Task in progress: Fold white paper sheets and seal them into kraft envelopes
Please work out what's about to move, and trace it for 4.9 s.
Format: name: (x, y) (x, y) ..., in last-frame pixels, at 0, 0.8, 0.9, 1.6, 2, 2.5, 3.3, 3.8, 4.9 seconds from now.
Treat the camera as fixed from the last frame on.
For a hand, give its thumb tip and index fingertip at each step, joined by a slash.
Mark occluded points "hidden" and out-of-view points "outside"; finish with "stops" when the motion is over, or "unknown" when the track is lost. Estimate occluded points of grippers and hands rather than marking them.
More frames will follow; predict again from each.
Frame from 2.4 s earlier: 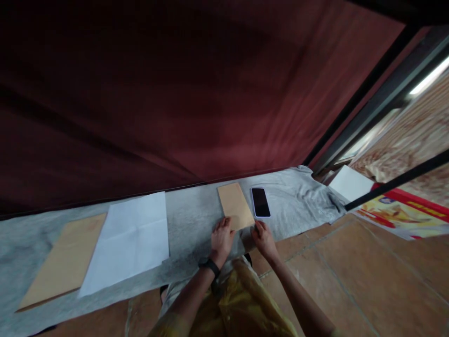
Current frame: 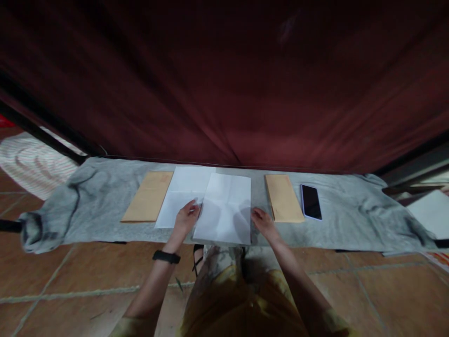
white paper sheet: (226, 207) (223, 206) (221, 207) (232, 155) (234, 196) (234, 207) (236, 216) stops
left hand: (203, 207)/(198, 203) (208, 199)/(203, 202) (206, 200)/(200, 202) (204, 173)/(199, 176) (213, 212)/(210, 214) (215, 221)/(211, 219) (209, 219)/(214, 219) (203, 221)/(217, 215) (202, 231)/(217, 218)
right hand: (252, 215)/(249, 214) (245, 204)/(247, 206) (244, 203)/(246, 206) (263, 175)/(262, 178) (257, 213)/(257, 216) (258, 221)/(258, 222) (261, 226)/(255, 219) (262, 231)/(251, 219) (263, 233)/(253, 220)

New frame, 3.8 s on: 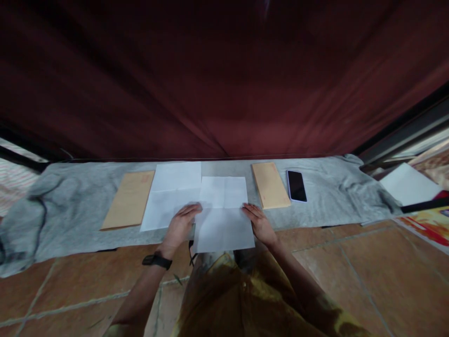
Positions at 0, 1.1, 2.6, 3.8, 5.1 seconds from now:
white paper sheet: (224, 210) (225, 209) (224, 194) stops
left hand: (192, 218)/(205, 211) (192, 228)/(206, 213) (204, 210)/(198, 197) (226, 206)/(225, 191) (224, 213)/(222, 198)
right hand: (252, 220)/(240, 210) (253, 222)/(242, 211) (249, 205)/(252, 195) (223, 199)/(220, 189) (231, 208)/(235, 193)

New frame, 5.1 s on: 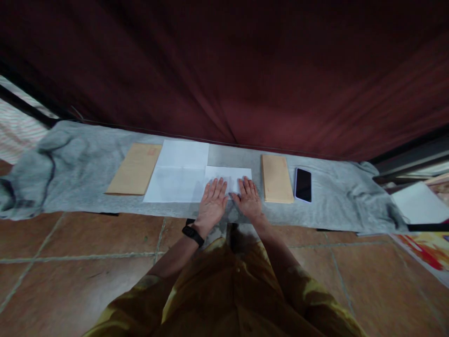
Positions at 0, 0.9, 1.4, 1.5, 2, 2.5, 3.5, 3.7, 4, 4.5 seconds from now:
white paper sheet: (229, 181) (229, 182) (230, 181) (230, 181) (229, 182) (230, 181) (226, 182) (226, 181) (227, 180) (227, 171)
left hand: (226, 198)/(227, 183) (224, 215)/(221, 196) (223, 215)/(224, 198) (223, 215)/(225, 198) (221, 217)/(220, 198) (223, 200)/(224, 184) (210, 186)/(207, 177) (210, 185)/(207, 178) (209, 184)/(205, 176) (207, 179)/(204, 177)
right hand: (234, 195)/(240, 181) (246, 196)/(247, 185) (231, 211)/(231, 198) (236, 211)/(237, 198) (248, 212)/(250, 198) (242, 201)/(241, 188) (245, 184)/(250, 173) (244, 183)/(250, 174) (247, 179)/(251, 172) (251, 179)/(251, 178)

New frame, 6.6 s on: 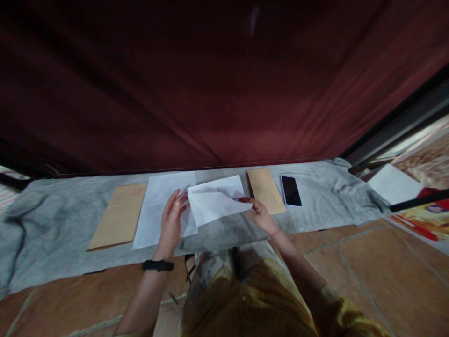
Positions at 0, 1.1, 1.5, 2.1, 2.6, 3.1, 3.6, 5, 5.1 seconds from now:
white paper sheet: (217, 201) (224, 219) (223, 215) (223, 214) (220, 205) (222, 218) (219, 203) stops
left hand: (173, 201)/(179, 191) (201, 241)/(209, 232) (197, 239)/(210, 227) (201, 241)/(205, 239) (200, 216)/(201, 218) unknown
right hand: (245, 211)/(241, 207) (251, 234)/(240, 228) (248, 232)/(239, 221) (248, 232)/(243, 230) (244, 209)/(243, 213) (246, 232)/(242, 230) (241, 212)/(240, 212) (242, 208)/(242, 208) (242, 206)/(242, 207)

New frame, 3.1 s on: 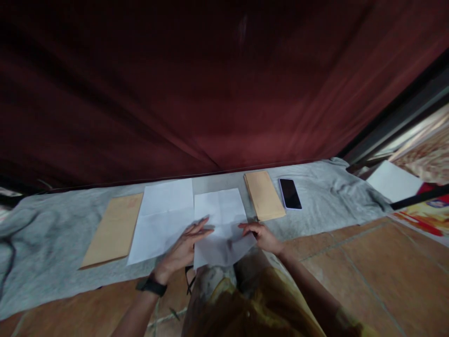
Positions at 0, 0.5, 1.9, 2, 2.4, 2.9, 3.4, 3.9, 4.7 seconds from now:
white paper sheet: (221, 226) (218, 211) stops
right hand: (246, 240)/(241, 237) (240, 218)/(240, 219) (241, 214)/(242, 214) (241, 212)/(242, 213) (241, 211)/(242, 212) stops

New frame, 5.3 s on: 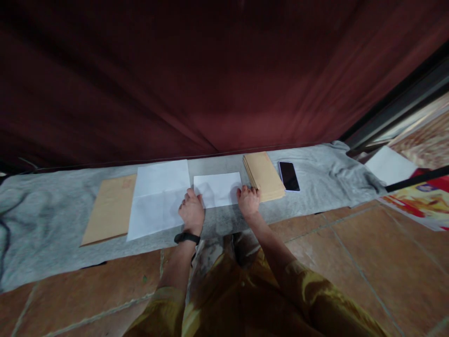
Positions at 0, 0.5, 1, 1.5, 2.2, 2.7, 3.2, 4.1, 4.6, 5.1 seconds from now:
white paper sheet: (217, 190) (218, 190) (217, 188) (217, 189) (218, 191) (218, 191) (218, 191) (224, 199) (224, 205) (221, 196)
left hand: (198, 197)/(193, 195) (210, 195)/(204, 190) (218, 196)/(204, 187) (216, 196)/(205, 185) (228, 211)/(225, 198) (226, 216)/(217, 204) (226, 217)/(222, 204) (207, 222)/(217, 204) (205, 226)/(217, 216) (205, 210)/(207, 214)
right hand: (239, 191)/(243, 193) (239, 191)/(242, 192) (228, 197)/(231, 187) (226, 200)/(229, 187) (232, 201)/(237, 188) (239, 202)/(240, 189) (226, 180)/(224, 173) (240, 201)/(241, 204) (250, 215)/(240, 210) (241, 201)/(239, 203)

